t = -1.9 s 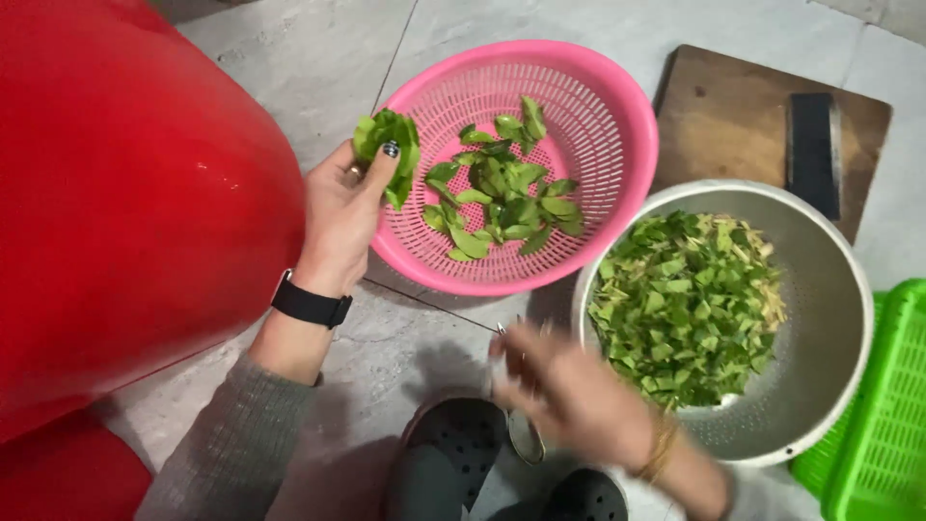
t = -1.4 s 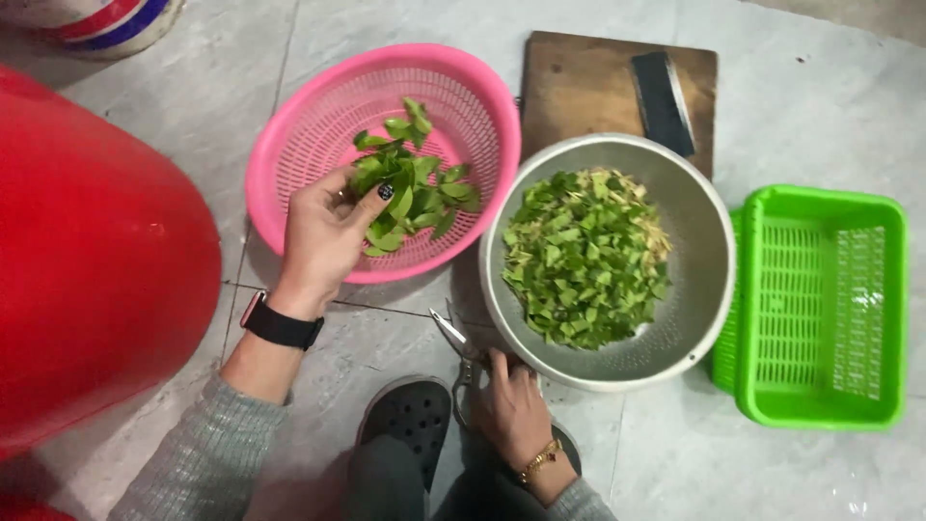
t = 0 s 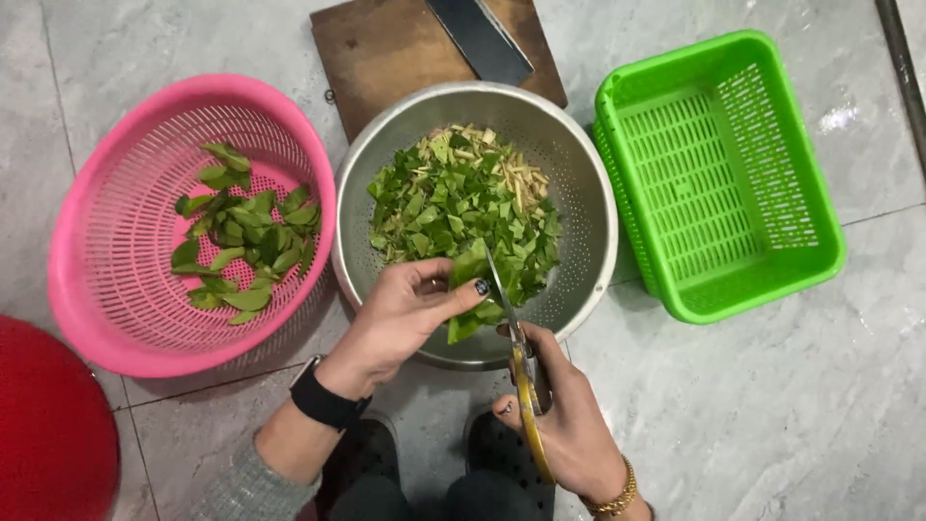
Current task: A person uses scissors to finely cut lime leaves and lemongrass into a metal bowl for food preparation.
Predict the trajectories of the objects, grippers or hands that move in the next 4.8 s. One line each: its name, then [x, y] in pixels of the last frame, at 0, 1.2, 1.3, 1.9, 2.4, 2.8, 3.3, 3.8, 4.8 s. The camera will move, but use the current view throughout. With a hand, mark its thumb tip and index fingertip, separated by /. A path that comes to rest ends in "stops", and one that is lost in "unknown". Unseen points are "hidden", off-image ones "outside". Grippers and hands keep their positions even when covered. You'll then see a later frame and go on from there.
yellow-handled metal scissors: [519, 352] [516, 371] [512, 367] [509, 363] [512, 371] [505, 364] [498, 359] [496, 355] [501, 350]
bunch of green lime leaves: [472, 289] [450, 303] [448, 306] [441, 298] [462, 275] [457, 279] stops
left hand: [482, 295]/[487, 270] [467, 308]/[459, 305] [463, 312]/[460, 293] [457, 303]/[455, 287] [469, 274]/[453, 242] [466, 283]/[450, 260] [470, 288]/[455, 266] [465, 293]/[455, 264] [461, 290]/[452, 269]
right hand: [490, 392]/[502, 331] [501, 399]/[491, 353] [496, 399]/[491, 354] [481, 397]/[494, 359] [527, 373]/[492, 344] [497, 379]/[474, 344] [471, 384]/[479, 353] [474, 375]/[480, 350] [475, 374]/[493, 347]

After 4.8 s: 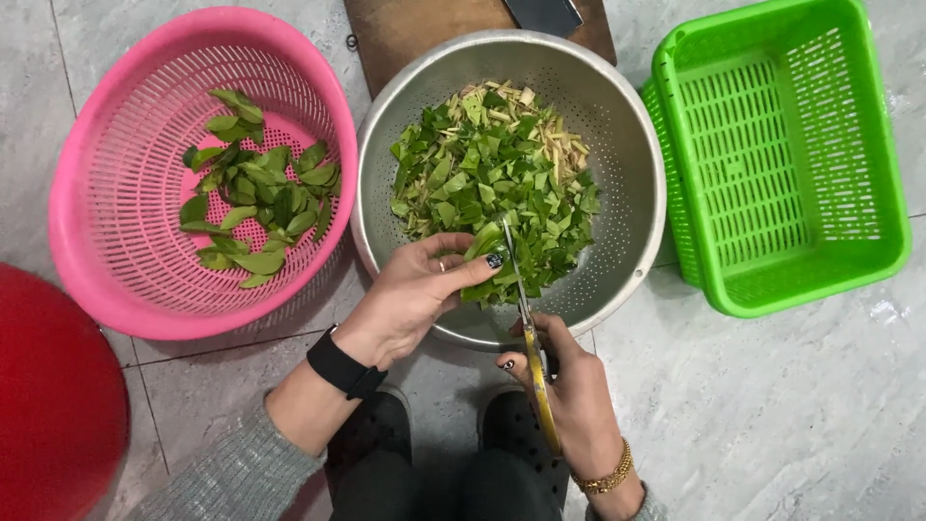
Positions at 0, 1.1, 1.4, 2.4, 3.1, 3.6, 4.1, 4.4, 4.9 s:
yellow-handled metal scissors: [530, 333] [527, 347] [533, 357] [525, 339] [526, 337] [531, 351] [523, 351] [531, 357] [512, 357]
bunch of green lime leaves: [486, 258] [466, 278] [485, 239] [487, 255] [487, 254] [479, 288] [474, 281] [488, 249] [483, 249]
left hand: [490, 266]/[480, 242] [470, 284]/[470, 240] [480, 247]/[468, 209] [489, 266]/[480, 242] [488, 266]/[475, 242] [486, 289]/[477, 233] [480, 276]/[458, 231] [479, 244]/[462, 211] [486, 254]/[457, 238]
right hand: [502, 357]/[519, 329] [502, 381]/[511, 354] [549, 353]/[524, 327] [502, 356]/[501, 343] [507, 349]/[503, 349] [520, 371]/[506, 357] [505, 371]/[505, 363] [524, 367]/[499, 351] [504, 372]/[481, 347]

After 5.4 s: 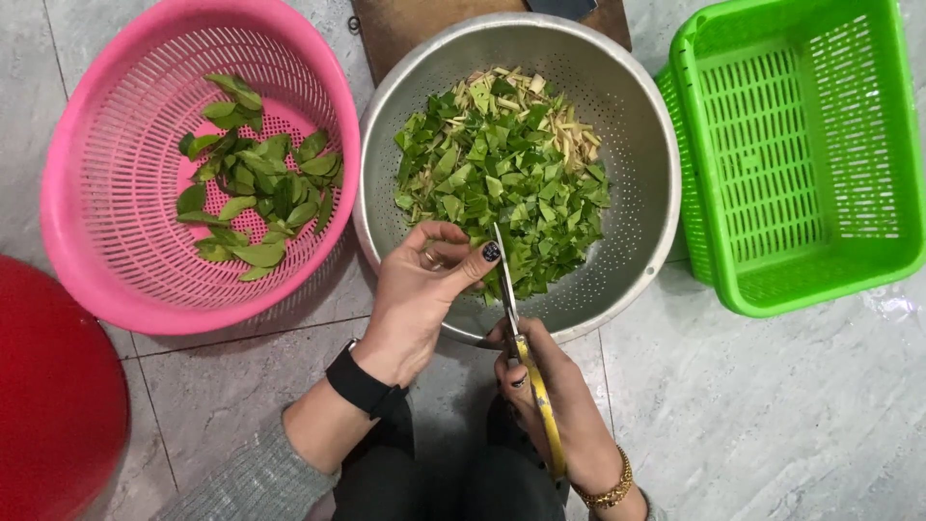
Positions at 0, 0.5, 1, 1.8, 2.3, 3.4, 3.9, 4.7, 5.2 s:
yellow-handled metal scissors: [521, 346] [530, 339] [545, 335] [503, 399] [479, 366] [403, 360] stops
left hand: [492, 259]/[465, 240] [486, 260]/[470, 219] [483, 247]/[458, 219] [275, 191]/[255, 166] [259, 238]/[235, 179] [274, 264]/[247, 225] [273, 259]/[248, 220] [256, 273]/[227, 225] [220, 217]/[220, 187]
right hand: [500, 354]/[488, 346] [507, 362]/[507, 340] [523, 352]/[513, 341] [499, 440]/[504, 380] [495, 439]/[482, 371] [329, 182]/[330, 175] [313, 210]/[310, 185] [296, 247]/[292, 229] [301, 232]/[267, 200]

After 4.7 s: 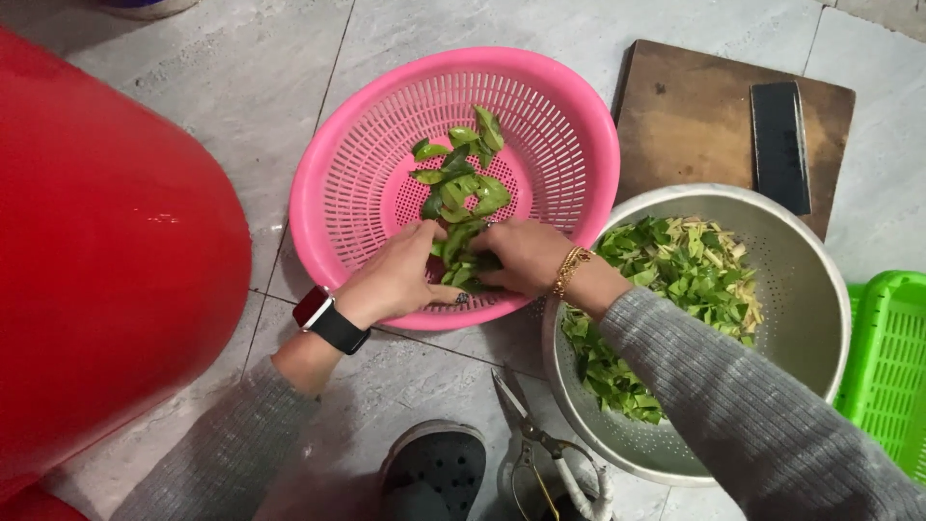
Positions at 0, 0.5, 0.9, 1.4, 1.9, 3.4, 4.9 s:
bunch of green lime leaves: hidden hidden hidden hidden hidden [470, 254] [478, 203]
left hand: [460, 302]/[442, 243] [445, 235]/[452, 208] [468, 262]/[469, 223] [445, 231]/[451, 220] [439, 265]/[446, 225] [475, 279]/[470, 220] [492, 216]/[461, 187]
right hand: [478, 284]/[474, 264] [492, 276]/[477, 235] [503, 250]/[493, 237] [485, 234]/[478, 212] [486, 243]/[459, 222] [492, 266]/[477, 240] [508, 232]/[526, 201]

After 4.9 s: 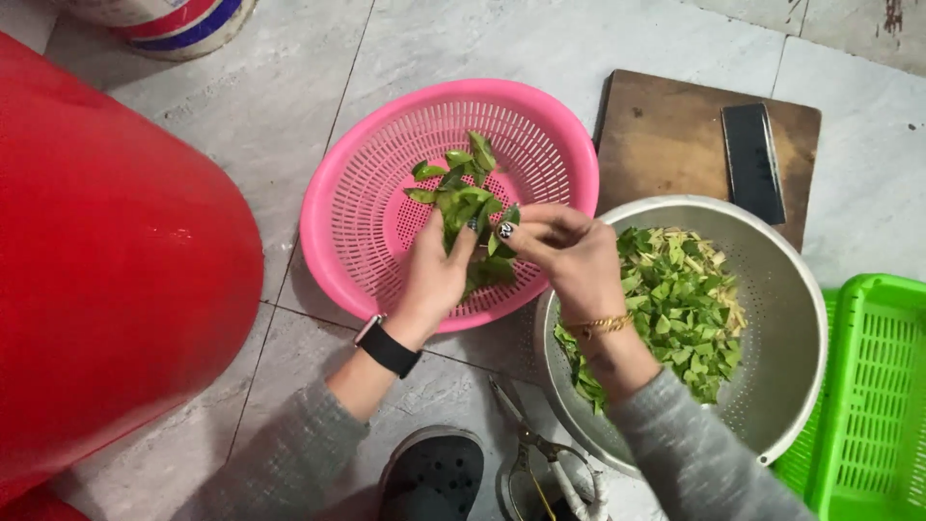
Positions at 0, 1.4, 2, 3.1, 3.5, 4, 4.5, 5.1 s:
bunch of green lime leaves: [469, 213] [593, 280] [624, 292] [616, 292] [616, 290] [627, 303] [627, 299] [589, 276]
left hand: [481, 225]/[455, 200] [589, 292]/[596, 250] [600, 295]/[620, 264] [609, 299]/[618, 254] [599, 289]/[620, 264] [619, 316]/[645, 276] [627, 320]/[644, 274] [588, 297]/[595, 257]
right hand: [495, 237]/[512, 211] [610, 300]/[638, 287] [653, 318]/[657, 302] [627, 323]/[629, 318] [663, 321]/[655, 323] [636, 321]/[638, 324] [630, 314]/[644, 317] outside/[546, 478]

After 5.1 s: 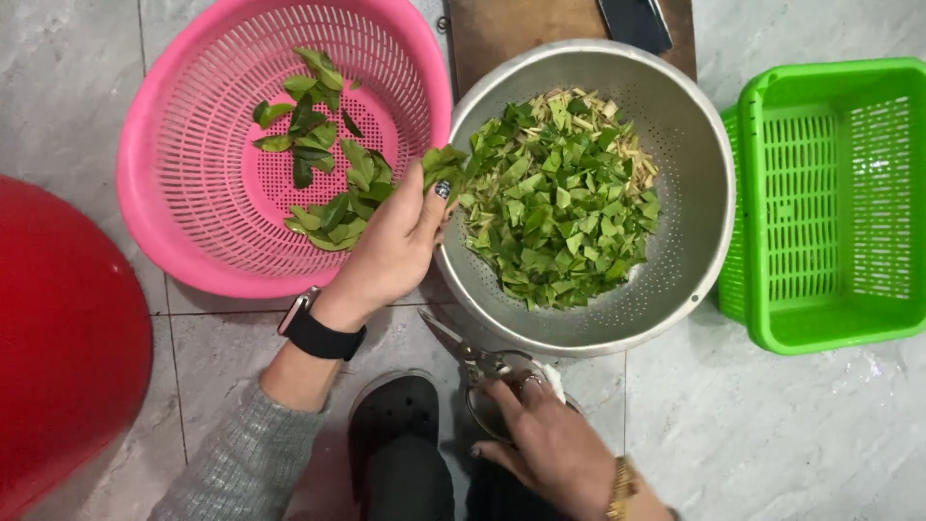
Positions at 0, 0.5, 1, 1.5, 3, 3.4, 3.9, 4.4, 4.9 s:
yellow-handled metal scissors: [483, 368] [481, 381] [602, 338] [587, 316] [595, 325] [649, 278] [672, 237] [687, 226] [679, 227]
bunch of green lime leaves: [444, 171] [438, 158] [544, 212] [559, 243] [557, 259] [574, 239] [584, 260] [595, 266] [581, 258]
left hand: [445, 194]/[448, 147] [439, 181]/[453, 149] [537, 237]/[517, 191] [564, 258]/[564, 256] [552, 263]/[515, 266] [574, 249]/[600, 223] [576, 256]/[617, 213] [581, 267]/[625, 215] [569, 254]/[593, 190]
right hand: [477, 444]/[484, 390] [486, 425]/[496, 362] [573, 376]/[588, 318] [548, 352]/[585, 307] [563, 377]/[601, 309] [600, 312]/[616, 282] [590, 261]/[638, 231] [613, 242]/[653, 221] [612, 253]/[642, 226]

